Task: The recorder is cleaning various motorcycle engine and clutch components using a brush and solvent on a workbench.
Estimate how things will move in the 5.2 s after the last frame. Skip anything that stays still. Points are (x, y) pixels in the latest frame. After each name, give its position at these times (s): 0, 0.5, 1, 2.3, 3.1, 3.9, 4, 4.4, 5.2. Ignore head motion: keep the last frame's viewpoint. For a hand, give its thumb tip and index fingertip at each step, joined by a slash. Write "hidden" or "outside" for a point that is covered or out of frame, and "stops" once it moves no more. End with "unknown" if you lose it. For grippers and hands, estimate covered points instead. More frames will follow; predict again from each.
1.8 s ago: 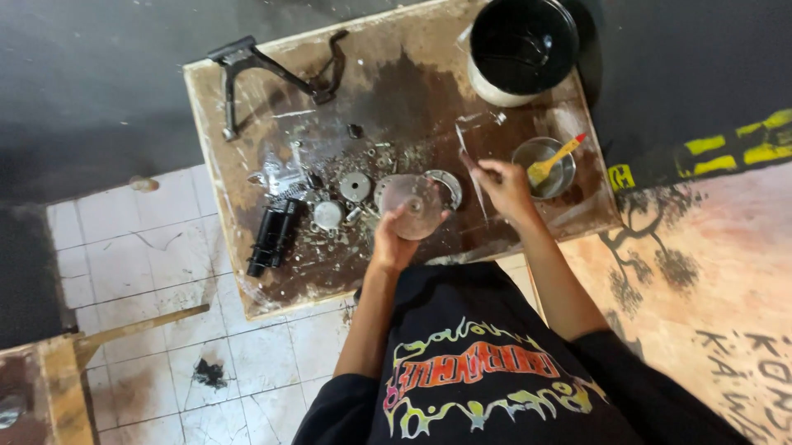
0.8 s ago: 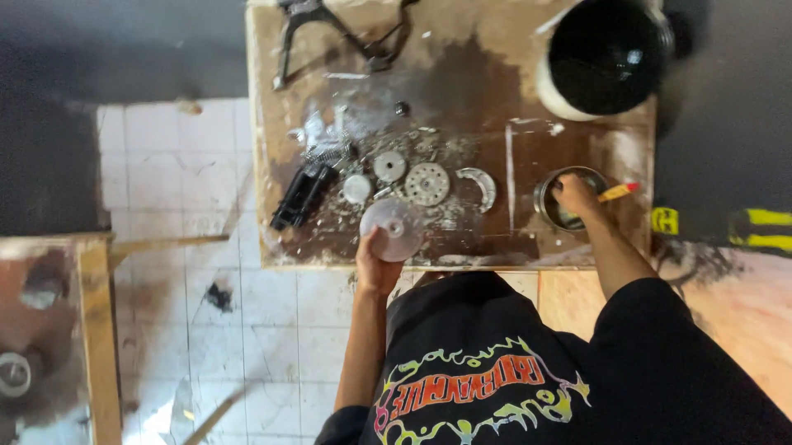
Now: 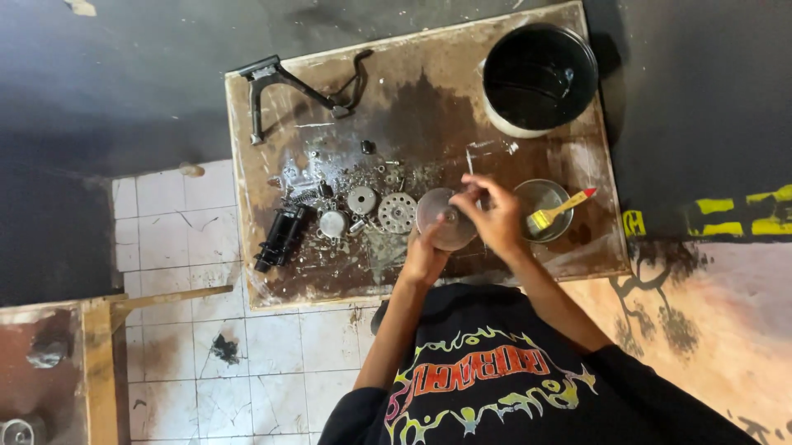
round finned metal pulley plate: (445, 219) (427, 217) (414, 217) (410, 214) (416, 224) (413, 239) (420, 228) (406, 223) (413, 226)
reddish-brown sandpaper piece: (471, 192) (433, 229) (422, 240) (452, 216) hidden hidden hidden hidden (385, 265)
left hand: (437, 218)/(439, 199) (413, 215)/(431, 208) (417, 227)/(412, 211) (399, 221)/(402, 199) (381, 220)/(404, 183) (389, 216)/(421, 187) (386, 214)/(420, 186) (368, 219)/(395, 183) (368, 221)/(403, 186)
right hand: (456, 197)/(463, 179) (438, 231)/(437, 220) (431, 247)/(430, 236) (450, 223)/(449, 210) (412, 261)/(407, 230) (424, 230)/(422, 229) (422, 236)/(420, 236) (418, 253)/(422, 262) (395, 281)/(392, 272)

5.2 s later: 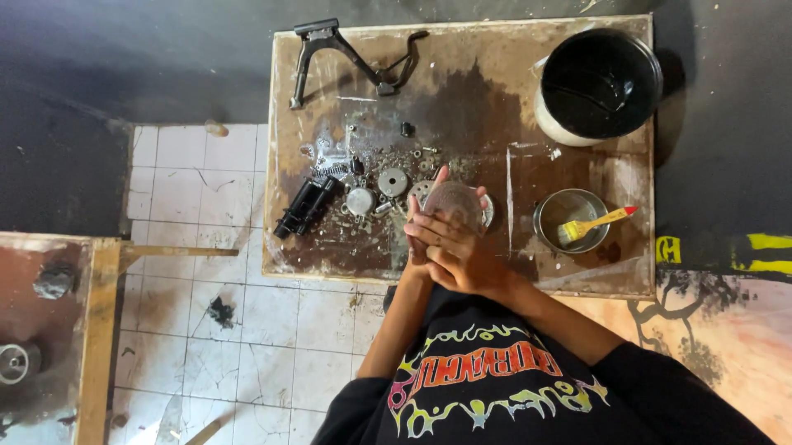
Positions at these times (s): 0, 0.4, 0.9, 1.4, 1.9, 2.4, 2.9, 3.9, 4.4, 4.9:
round finned metal pulley plate: (452, 210) (454, 219) (464, 215) (475, 220) (474, 216) (469, 216) (472, 216) (430, 210) (435, 205) (434, 211)
reddish-brown sandpaper piece: (418, 245) (486, 176) (486, 178) (501, 182) (500, 178) (492, 177) (495, 177) (428, 252) hidden hidden
left hand: (408, 197)/(447, 169) (443, 220)/(441, 177) (450, 226)/(450, 182) (471, 228)/(461, 186) (464, 233)/(462, 198) (467, 224)/(459, 196) (463, 226)/(460, 194) (393, 202)/(418, 173) (403, 202)/(426, 167) (396, 203)/(425, 168)
right hand: (426, 262)/(425, 253) (495, 191)/(488, 174) (492, 194)/(483, 177) (506, 194)/(495, 177) (503, 192)/(494, 188) (496, 191)/(487, 177) (500, 187)/(488, 172) (445, 262)/(427, 236) (446, 243)/(427, 223) (455, 210)/(445, 184)

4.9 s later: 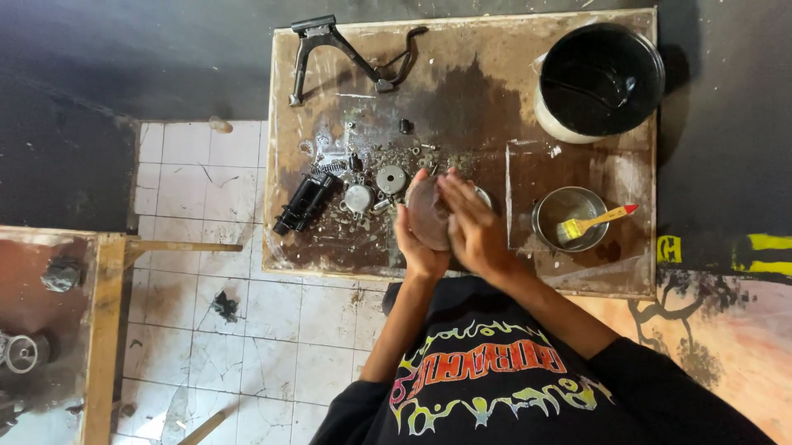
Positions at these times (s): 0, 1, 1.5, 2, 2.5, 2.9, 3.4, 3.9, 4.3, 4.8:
round finned metal pulley plate: (432, 213) (429, 207) (430, 216) (420, 220) (420, 205) (429, 203) (434, 190) (436, 193) (426, 205) (424, 204)
reddish-brown sandpaper piece: hidden (420, 228) hidden hidden hidden (445, 188) (454, 178) (447, 184) (441, 189) (434, 195)
left hand: (393, 204)/(423, 169) (387, 202)/(417, 169) (390, 204)/(423, 172) (385, 208)/(416, 179) (384, 198)/(416, 169) (398, 180)/(439, 153) (398, 172)/(442, 136) (407, 176)/(447, 134) (397, 189)/(436, 141) (402, 199)/(421, 142)
right hand: (454, 211)/(444, 185) (440, 238)/(421, 219) (444, 238)/(429, 215) (442, 217)/(431, 208) (432, 235)/(420, 212) (452, 211)/(443, 182) (466, 197)/(457, 169) (454, 212)/(443, 201) (444, 211)/(437, 198) (450, 200)/(442, 173)

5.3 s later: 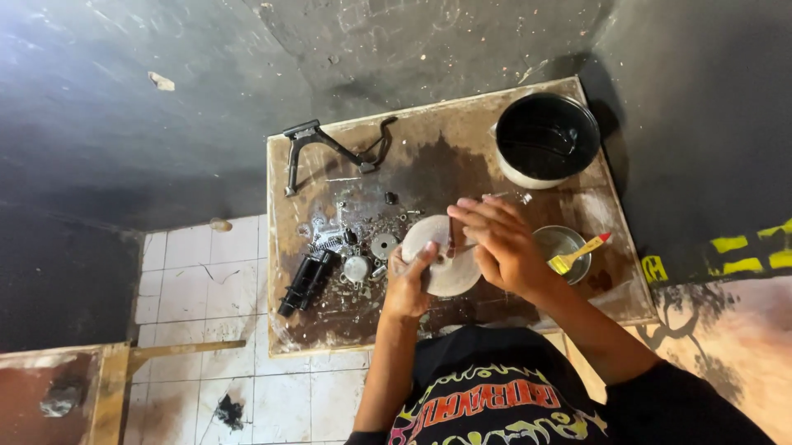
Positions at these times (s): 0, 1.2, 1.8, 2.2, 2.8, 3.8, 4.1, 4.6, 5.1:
round finned metal pulley plate: (442, 255) (438, 257) (442, 256) (450, 256) (436, 262) (425, 253) (426, 250) (418, 252) (417, 243)
reddish-brown sandpaper piece: (452, 235) hidden hidden hidden (435, 243) (418, 280) (407, 275) (435, 244) (409, 263)
left hand: (434, 246)/(441, 238) (411, 240)/(435, 244) (411, 241)/(440, 241) (433, 268)/(452, 251) (406, 248)/(431, 261) (382, 250)/(417, 267) (381, 243)/(416, 251) (378, 251)/(409, 246) (388, 250)/(410, 242)
right hand: (476, 237)/(465, 227) (454, 254)/(437, 237) (441, 277)/(430, 254) (452, 242)/(452, 222) (450, 254)/(446, 253) (441, 287)/(427, 276) (427, 287)/(412, 265) (448, 256)/(448, 253) (429, 269)/(420, 248)

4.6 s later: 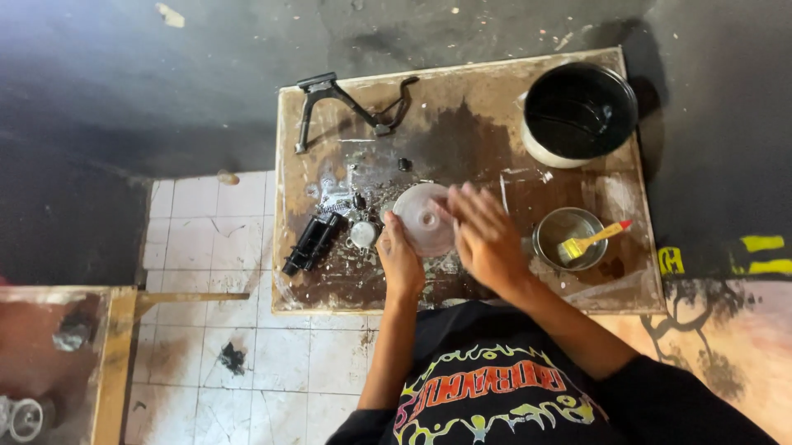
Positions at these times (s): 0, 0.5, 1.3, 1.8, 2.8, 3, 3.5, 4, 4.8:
round finned metal pulley plate: (426, 219) (425, 210) (440, 214) (432, 217) (440, 210) (433, 215) (431, 222) (436, 221) (429, 230)
reddish-brown sandpaper piece: (444, 211) (416, 230) (431, 229) (426, 252) (426, 237) (443, 225) (425, 232) (420, 243) (442, 207)
left hand: (384, 215)/(416, 212) (394, 215)/(418, 207) (409, 216)/(436, 206) (386, 218)/(422, 206) (401, 222)/(431, 207) (396, 226)/(424, 207) (396, 227)/(416, 213) (391, 218)/(422, 236) (399, 224)/(415, 231)
right hand: (457, 225)/(457, 222) (436, 238)/(429, 215) (449, 235)/(444, 234) (448, 263)/(436, 248) (440, 259)/(437, 245) (451, 239)/(446, 222) (442, 249)/(435, 232) (437, 261)/(423, 244) (451, 226)/(443, 204)

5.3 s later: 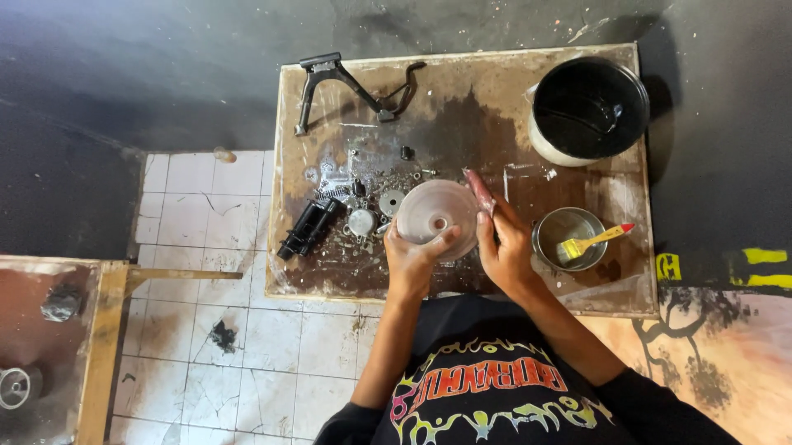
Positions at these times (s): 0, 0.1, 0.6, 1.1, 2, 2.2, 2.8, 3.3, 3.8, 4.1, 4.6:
round finned metal pulley plate: (438, 220) (434, 223) (436, 223) (436, 222) (442, 225) (442, 224) (436, 221) (418, 215) (436, 212) (443, 207) (442, 216)
reddish-brown sandpaper piece: (479, 190) (474, 193) (478, 195) (476, 193) (475, 192) (472, 195) (490, 216) (515, 239) stops
yellow paintbrush with red tip: (594, 240) (594, 240) (594, 240) (594, 240) (594, 240) (594, 240) (594, 240) (594, 240) (577, 230) (583, 235) (583, 235)
left hand: (456, 228)/(434, 200) (450, 225)/(429, 203) (448, 226)/(432, 204) (428, 214)/(426, 204) (413, 208)/(432, 211) (414, 202)/(422, 206) (393, 208)/(433, 185) (384, 205)/(414, 180) (418, 208)/(436, 200) (396, 203)/(433, 173) (400, 204)/(439, 178)
right hand: (483, 214)/(476, 188) (479, 215)/(471, 186) (482, 216)/(474, 188) (481, 217)/(475, 193) (474, 215)/(469, 195) (478, 220)/(468, 227) (489, 228)/(498, 225) (530, 236)/(536, 220) (572, 235)/(579, 236) (569, 240)/(567, 245) (566, 240)/(565, 237)

